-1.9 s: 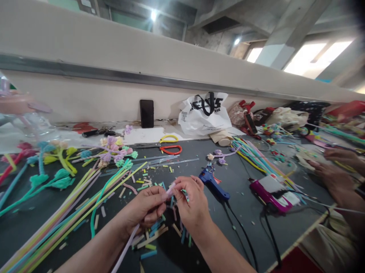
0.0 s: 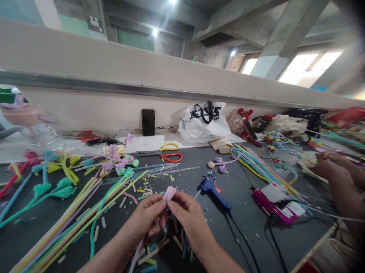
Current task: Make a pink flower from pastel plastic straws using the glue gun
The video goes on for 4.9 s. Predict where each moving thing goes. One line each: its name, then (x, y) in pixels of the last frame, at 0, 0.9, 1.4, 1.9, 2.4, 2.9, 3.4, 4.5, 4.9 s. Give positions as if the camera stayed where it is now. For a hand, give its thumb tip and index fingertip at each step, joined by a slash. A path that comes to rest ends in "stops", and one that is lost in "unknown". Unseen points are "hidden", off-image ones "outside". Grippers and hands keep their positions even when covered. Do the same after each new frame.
pink straw flower with long stem: (167, 199) (167, 201) (165, 197) (166, 198) (167, 199) (167, 200) (178, 209) (174, 215) (176, 215)
left hand: (168, 199)/(167, 208) (164, 195)/(167, 209) (164, 195)/(163, 202) (169, 200)/(166, 209) (168, 202)/(165, 218) (167, 204)/(167, 216) (176, 210)/(180, 224) (169, 204)/(174, 220) (178, 209)/(177, 225)
right hand: (168, 203)/(166, 196) (173, 199)/(169, 197) (168, 202)/(165, 197) (169, 201)/(166, 198) (168, 202)/(168, 199) (170, 203)/(168, 197) (180, 202)/(179, 198) (176, 203)/(177, 201) (176, 202)/(175, 199)

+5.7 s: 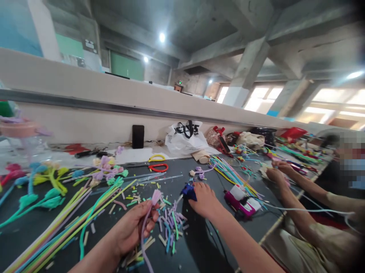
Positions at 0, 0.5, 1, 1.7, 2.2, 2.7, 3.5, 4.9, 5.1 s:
blue hot glue gun: (190, 192) (191, 187) (198, 208) (182, 222) (181, 222) (180, 223) (181, 220) (188, 197) (186, 194)
right hand: (191, 198)/(189, 185) (195, 193)/(195, 185) (204, 209)/(185, 209) (176, 229)/(165, 232) (175, 229)/(167, 232) (172, 230)/(166, 239) (173, 226)/(167, 233) (191, 203)/(191, 196) (190, 197)/(189, 190)

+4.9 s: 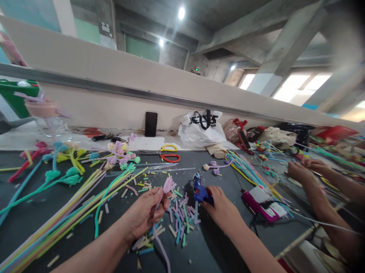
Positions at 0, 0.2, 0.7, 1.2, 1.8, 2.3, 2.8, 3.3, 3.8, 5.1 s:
pink straw flower with long stem: (166, 190) (168, 193) (170, 196) (170, 197) (172, 206) (175, 204) (175, 205) (174, 205) (175, 206) (168, 202)
left hand: (163, 191)/(168, 198) (165, 192)/(170, 201) (167, 195)/(169, 205) (167, 196)/(169, 205) (170, 203)/(172, 213) (176, 204)/(173, 202) (175, 208)/(175, 209) (173, 210)/(176, 214) (173, 209)/(172, 210) (168, 196)/(171, 207)
right hand: (205, 201)/(205, 193) (205, 195)/(203, 187) (177, 196)/(178, 199) (177, 195)/(178, 199) (176, 204)/(174, 190) (178, 203)/(178, 201) (178, 201)/(178, 202) (177, 197)/(177, 202) (178, 196)/(178, 202) (168, 194)/(170, 196)

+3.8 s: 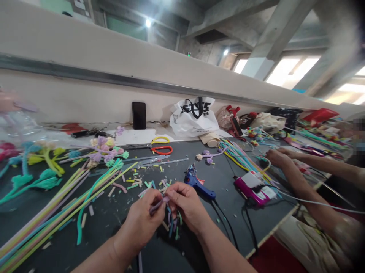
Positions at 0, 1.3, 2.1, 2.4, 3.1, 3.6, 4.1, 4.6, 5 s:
pink straw flower with long stem: (165, 199) (156, 197) (159, 188) (152, 181) (156, 188) (157, 191) (143, 178) (137, 173) (133, 171)
left hand: (163, 203)/(162, 204) (156, 191)/(160, 202) (158, 188)/(160, 200) (152, 184)/(155, 188) (156, 183)/(158, 194) (156, 189)/(160, 199) (145, 180)/(147, 185) (138, 176)/(141, 179) (134, 173)/(138, 177)
right hand: (168, 190)/(168, 196) (156, 188)/(159, 190) (165, 172)/(159, 167) (164, 171)/(159, 169) (160, 180)/(160, 180) (158, 184)/(160, 183) (190, 156)/(191, 150) (183, 131)/(186, 126) (148, 201)/(147, 199)

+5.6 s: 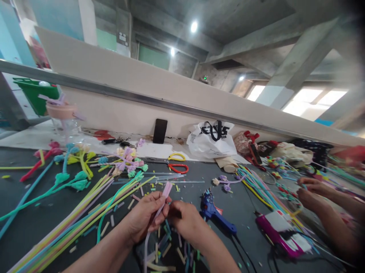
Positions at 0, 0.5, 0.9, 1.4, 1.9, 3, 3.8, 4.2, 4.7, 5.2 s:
blue hot glue gun: (216, 214) (216, 214) (211, 211) (212, 224) (197, 224) (195, 225) (210, 205) (213, 210) stops
left hand: (166, 197)/(170, 201) (171, 201)/(172, 208) (169, 202)/(171, 206) (169, 199)/(171, 205) (170, 201)/(169, 207) (171, 204)/(169, 209) (167, 198)/(169, 199) (164, 195)/(167, 195) (167, 197)/(170, 199) (171, 203)/(170, 209)
right hand: (172, 216)/(166, 219) (195, 206)/(188, 203) (222, 226)/(217, 202) (200, 226)/(197, 223) (190, 230)/(190, 231) (189, 232)/(190, 239) (220, 211)/(212, 199) (176, 213)/(171, 216) (170, 216)/(165, 219) (175, 212)/(177, 211)

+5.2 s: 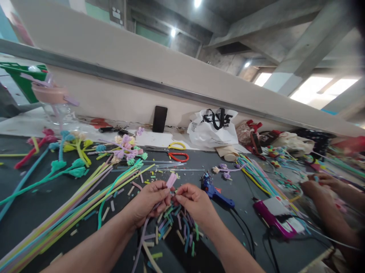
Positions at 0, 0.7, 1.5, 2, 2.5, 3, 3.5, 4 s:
pink straw flower with long stem: (169, 184) (166, 182) (171, 188) (173, 190) stops
left hand: (171, 190)/(171, 195) (168, 186)/(171, 188) (173, 193)/(169, 200) (175, 196)/(171, 202) (174, 194)/(173, 201) (175, 193)/(175, 202) (172, 191)/(174, 199) (174, 192)/(172, 202)
right hand: (176, 198)/(177, 197) (174, 197)/(169, 199) (184, 186)/(182, 191) (183, 183)/(180, 188) (184, 184)/(181, 189) (184, 184)/(181, 190) (182, 190)/(180, 187) (174, 189)/(176, 184)

